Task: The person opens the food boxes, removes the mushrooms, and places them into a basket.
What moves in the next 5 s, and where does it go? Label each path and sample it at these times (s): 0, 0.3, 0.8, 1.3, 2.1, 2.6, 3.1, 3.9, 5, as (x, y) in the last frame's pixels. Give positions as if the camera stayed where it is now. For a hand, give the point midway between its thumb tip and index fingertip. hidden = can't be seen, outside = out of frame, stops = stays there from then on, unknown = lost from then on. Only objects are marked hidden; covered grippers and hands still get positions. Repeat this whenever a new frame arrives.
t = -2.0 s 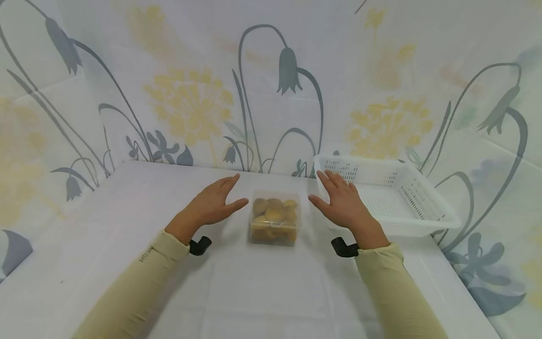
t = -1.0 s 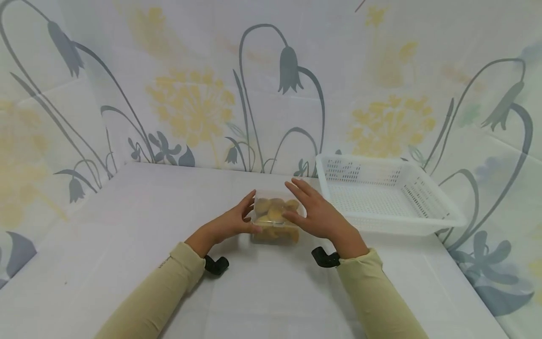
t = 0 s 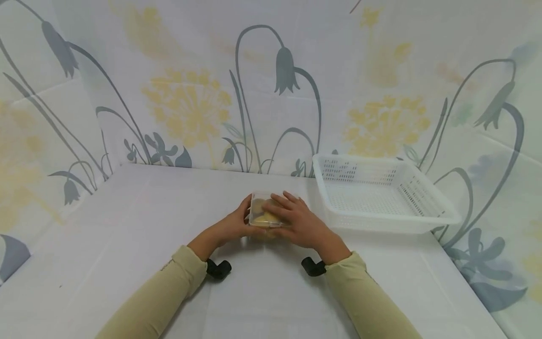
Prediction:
right hand: (270, 219) (267, 220) (267, 219) (266, 216) (281, 204) (301, 191) (295, 182) (288, 193) (270, 204)

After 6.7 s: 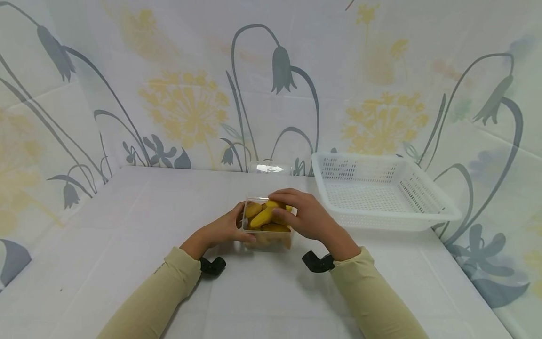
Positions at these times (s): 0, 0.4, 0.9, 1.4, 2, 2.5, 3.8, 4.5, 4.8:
slender yellow mushroom: (264, 216) (279, 202) (298, 190) (324, 179) (347, 183) (347, 190) (348, 201) hidden hidden
right hand: (273, 205) (287, 195) (309, 181) (339, 171) (361, 173) (358, 180) (349, 192) stops

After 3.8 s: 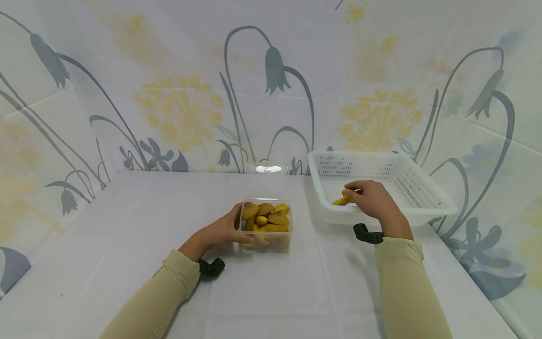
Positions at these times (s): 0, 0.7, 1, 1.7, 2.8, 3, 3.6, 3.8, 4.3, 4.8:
right hand: (345, 189) (345, 188) (342, 187) (329, 186) (291, 203) (284, 208) (272, 219) stops

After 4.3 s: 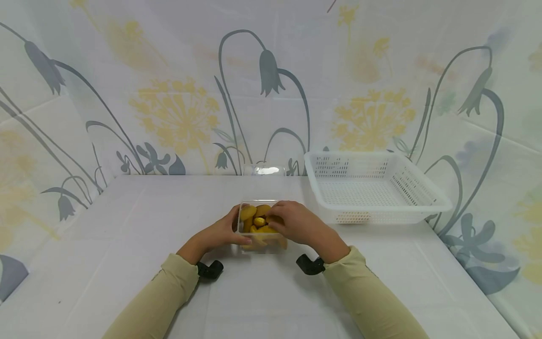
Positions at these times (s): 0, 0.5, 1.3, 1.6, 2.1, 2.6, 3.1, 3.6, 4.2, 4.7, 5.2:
plump yellow mushroom: (274, 219) (275, 219) (278, 213) (282, 213) (282, 215) (291, 198) (315, 183) (338, 175) (362, 180) (382, 192) (388, 197)
right hand: (270, 221) (272, 220) (275, 212) (279, 210) (284, 207) (299, 188) (325, 173) (348, 166) (374, 168) (389, 178) (391, 187)

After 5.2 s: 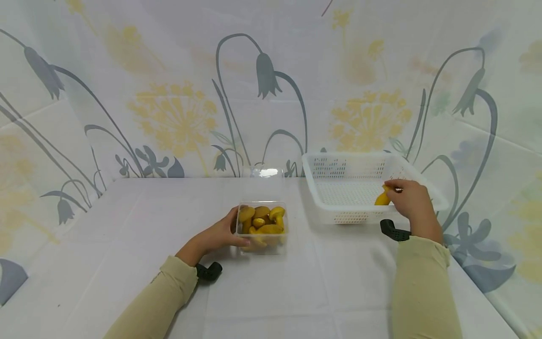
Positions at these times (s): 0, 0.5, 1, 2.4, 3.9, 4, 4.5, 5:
plump yellow mushroom: (384, 197) (382, 199) (369, 197) stops
right hand: (388, 187) (385, 191) (384, 190) (335, 185) (285, 213) (283, 215) (274, 224) (271, 230)

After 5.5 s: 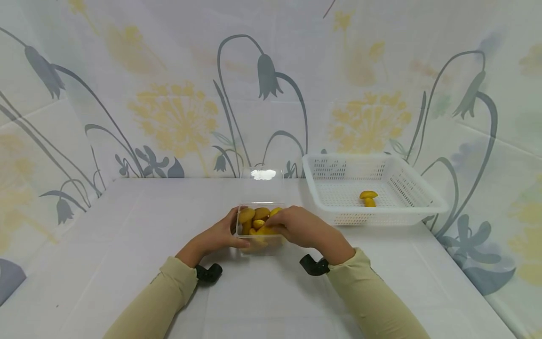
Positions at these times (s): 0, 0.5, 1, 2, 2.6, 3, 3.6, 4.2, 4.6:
large yellow mushroom with wide cap: (267, 231) (267, 229) (264, 228) (265, 217) (286, 193) (304, 184) (337, 175) (364, 182) (374, 188)
right hand: (271, 229) (271, 225) (271, 223) (279, 209) (300, 194) (319, 184) (352, 175) (379, 179) (386, 183)

